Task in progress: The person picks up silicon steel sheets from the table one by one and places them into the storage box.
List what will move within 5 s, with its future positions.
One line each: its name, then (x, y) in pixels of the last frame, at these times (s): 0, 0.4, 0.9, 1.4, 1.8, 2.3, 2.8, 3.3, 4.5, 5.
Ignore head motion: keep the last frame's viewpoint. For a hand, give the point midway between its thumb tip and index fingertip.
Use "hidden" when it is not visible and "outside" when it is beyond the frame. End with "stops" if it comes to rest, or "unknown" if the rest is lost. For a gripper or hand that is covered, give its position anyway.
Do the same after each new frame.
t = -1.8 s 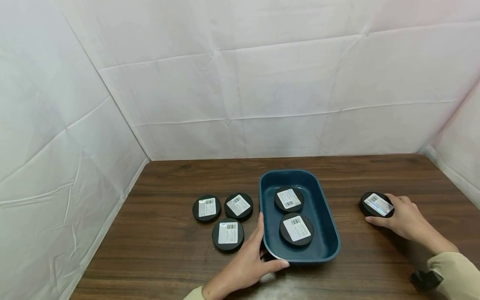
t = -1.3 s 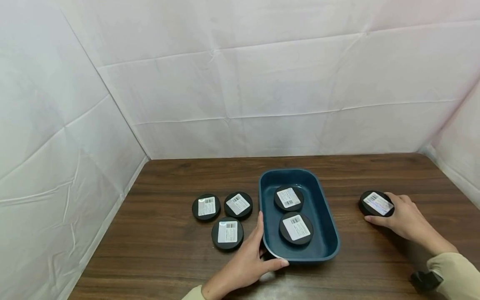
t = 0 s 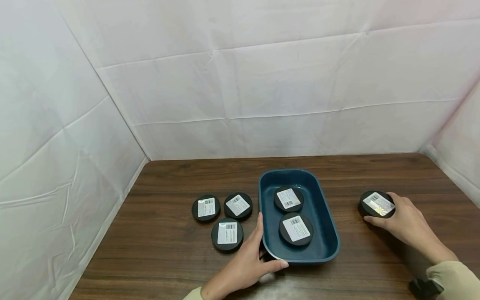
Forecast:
round black disc with barcode label: (378, 204) (377, 205) (375, 205) (372, 204) (373, 201) (373, 203) (370, 202) (366, 201) (358, 201) (355, 201)
right hand: (374, 203) (373, 203) (371, 203) (367, 203) (365, 201) (364, 201) (362, 200) (358, 200) (351, 199) (351, 195)

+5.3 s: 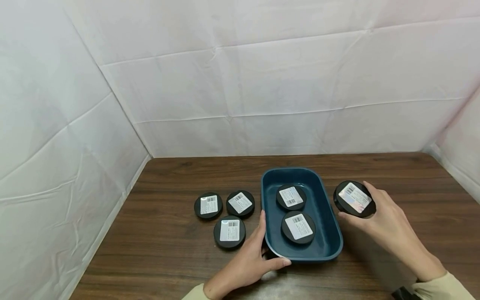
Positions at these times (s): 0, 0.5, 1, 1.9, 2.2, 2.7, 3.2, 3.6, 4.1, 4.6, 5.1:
round black disc with barcode label: (355, 199) (351, 198) (346, 197) (335, 201) (331, 201) (324, 203) (317, 203) (311, 203) (311, 201) (308, 200) (306, 199)
right hand: (349, 195) (346, 194) (339, 194) (328, 198) (324, 198) (317, 200) (311, 201) (307, 200) (308, 198) (306, 198) (304, 196)

